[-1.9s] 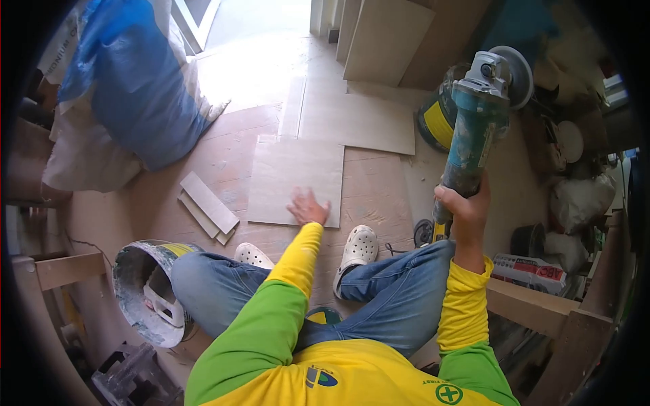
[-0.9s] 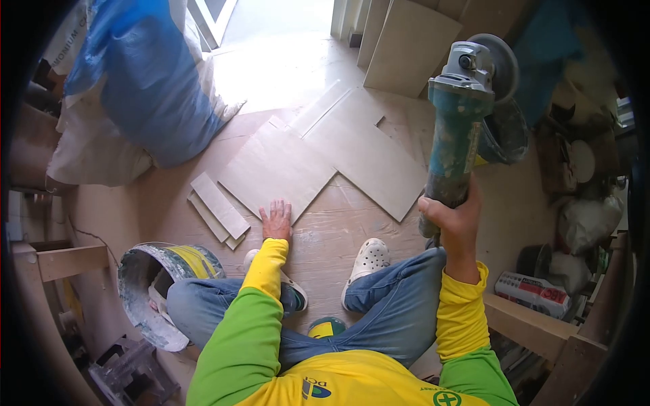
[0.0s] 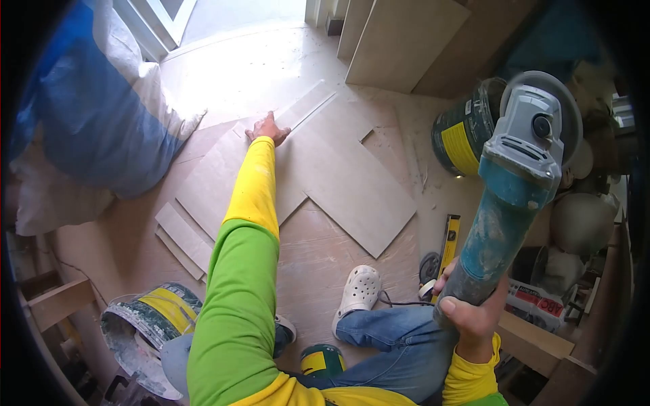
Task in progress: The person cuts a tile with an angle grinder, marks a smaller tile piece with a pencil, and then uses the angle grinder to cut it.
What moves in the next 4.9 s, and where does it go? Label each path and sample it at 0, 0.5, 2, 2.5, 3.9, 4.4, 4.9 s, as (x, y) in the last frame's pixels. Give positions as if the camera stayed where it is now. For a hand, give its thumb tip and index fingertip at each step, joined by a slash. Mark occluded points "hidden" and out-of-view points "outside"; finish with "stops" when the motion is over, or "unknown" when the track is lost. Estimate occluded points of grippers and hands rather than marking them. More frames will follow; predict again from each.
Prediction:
teal angle grinder: (511, 198) (498, 190) (264, 185) (272, 166) stops
narrow beige tile strip: (303, 107) (323, 121) (320, 126) stops
left hand: (289, 131)/(269, 113) (307, 147)/(295, 121) (177, 391)/(164, 381) (173, 377)/(165, 367) stops
right hand: (446, 300)/(466, 249) (440, 296)/(459, 247) (289, 233)/(302, 205) (282, 200)/(294, 186) stops

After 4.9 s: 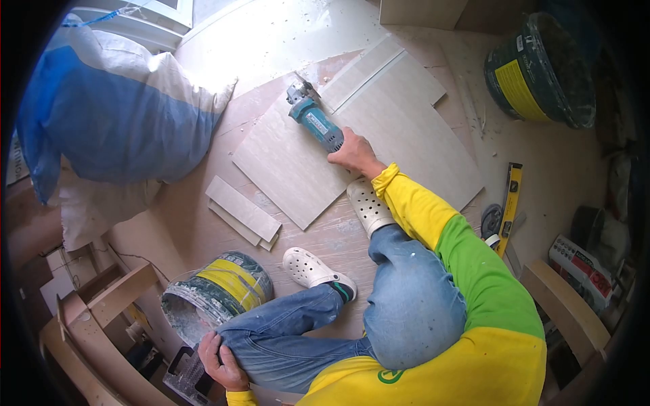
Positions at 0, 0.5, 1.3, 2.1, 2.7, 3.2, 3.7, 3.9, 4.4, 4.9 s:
teal angle grinder: (315, 120) (315, 120) (319, 123) (323, 128) (326, 129) (324, 126) (335, 139) (333, 138) (330, 134) (337, 141)
right hand: (332, 155)/(343, 137) (332, 156)/(343, 138) (337, 158)/(348, 140) (342, 163)/(353, 144) (345, 166)/(355, 148) (343, 163)/(354, 145) (353, 175)/(362, 156) (352, 174)/(362, 155) (349, 170)/(359, 151) (357, 178)/(366, 160)

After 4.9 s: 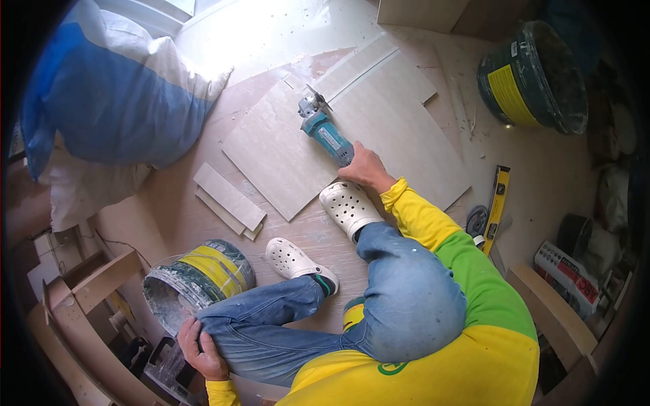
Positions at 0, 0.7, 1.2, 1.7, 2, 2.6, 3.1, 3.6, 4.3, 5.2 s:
teal angle grinder: (326, 133) (313, 118) (318, 123) (319, 126) (321, 127) (322, 126) (376, 125) (422, 127) (413, 115) (330, 109)
narrow beige tile strip: (355, 67) (355, 67) (355, 67) (355, 67) (355, 67) (355, 67) (355, 67) (368, 57) (281, 78) (271, 124)
left hand: (205, 334)/(198, 324) (203, 333)/(198, 323) (204, 333)/(198, 324) (204, 333)/(197, 323) (204, 334)/(198, 324) (206, 335)/(200, 326) (231, 236)/(226, 222) (347, 71)/(337, 60) (286, 89)/(288, 92) (306, 135)/(291, 108)
right hand: (343, 169)/(353, 153) (328, 153)/(339, 137) (333, 160)/(345, 143) (335, 162)/(346, 144) (337, 163)/(348, 148) (337, 163)/(347, 146) (380, 169)/(391, 151) (411, 167)/(424, 155) (401, 154)/(413, 142) (346, 144)/(355, 127)

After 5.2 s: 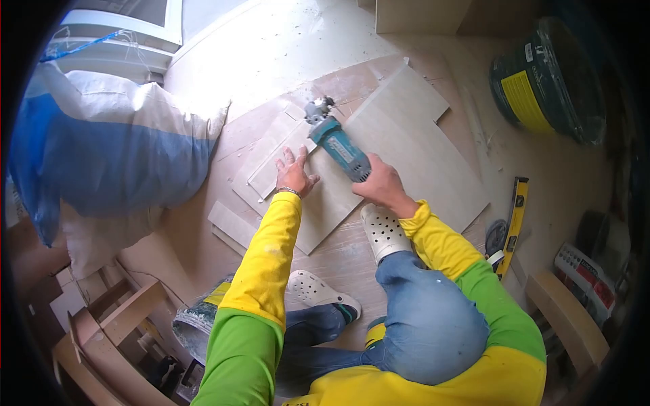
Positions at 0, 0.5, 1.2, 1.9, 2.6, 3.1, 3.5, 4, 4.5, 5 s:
teal angle grinder: (337, 144) (320, 140) (319, 141) (318, 142) (318, 141) (339, 152) (399, 147) (392, 146) (379, 150) (392, 144)
narrow beige tile strip: (277, 165) (278, 163) (275, 165) (274, 166) (273, 165) (291, 152) (291, 143) (287, 139) (289, 151) (285, 156)
left hand: (315, 170)/(296, 142) (323, 174)/(306, 145) (323, 174)/(306, 148) (321, 175)/(304, 144) (315, 177)/(298, 144) (303, 170)/(289, 146) (291, 162)/(282, 151) (284, 155)/(281, 145) (297, 166)/(289, 144) (399, 233)/(390, 200)
right hand: (358, 182)/(366, 160) (338, 176)/(348, 159) (337, 176)/(347, 158) (336, 176)/(348, 157) (337, 176)/(348, 159) (355, 192)/(364, 172) (400, 188)/(411, 171) (395, 189)/(405, 171) (386, 194)/(397, 174) (393, 191)/(397, 177)

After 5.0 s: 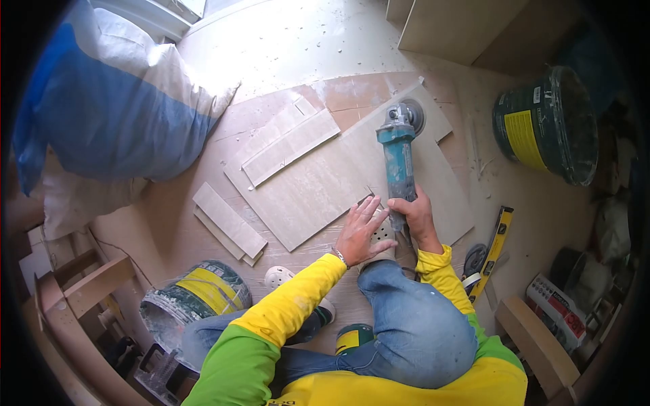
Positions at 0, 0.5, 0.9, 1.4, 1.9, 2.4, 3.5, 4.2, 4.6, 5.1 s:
teal angle grinder: (399, 154) (381, 152) (329, 137) (321, 136) (320, 136) (320, 135) (339, 152) (404, 174) (404, 181) (429, 183)
left hand: (390, 241)/(386, 208) (376, 222)/(370, 194) (315, 176)/(305, 139) stops
right hand: (394, 199)/(397, 187) (377, 194)/(385, 181) (342, 177)/(355, 161) (331, 172)/(346, 157) (332, 172)/(346, 158) (332, 172)/(346, 158) (346, 193)/(356, 176) (408, 212)/(400, 203) (405, 220)/(397, 210) (426, 219)/(446, 203)

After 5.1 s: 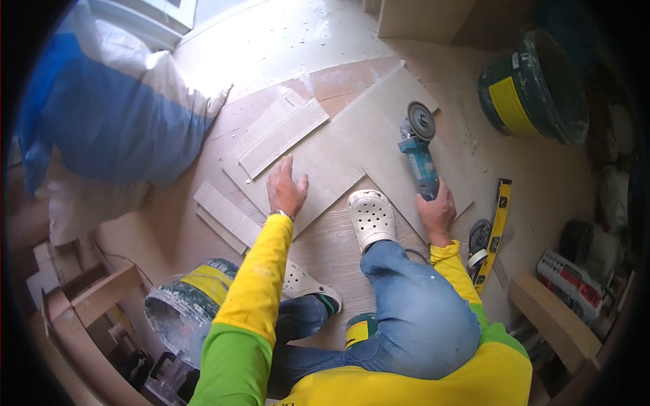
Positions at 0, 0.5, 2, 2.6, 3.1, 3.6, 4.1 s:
teal angle grinder: (420, 157) (416, 167) (418, 176) stops
narrow beige tile strip: (284, 138) (288, 133) (301, 208) (301, 208) (297, 203) (302, 191) (300, 198)
left hand: (306, 177)/(290, 156) (274, 161)/(261, 136) (183, 289)/(177, 269) (226, 324)/(202, 286) (297, 233)/(295, 230) (286, 227)/(285, 226) (285, 232)/(282, 231)
right hand: (422, 194)/(440, 176) (421, 200)/(440, 181) (459, 282)/(463, 279) (476, 246)/(477, 245) (553, 350)/(581, 266) (322, 256)/(343, 200) (330, 259)/(351, 208)

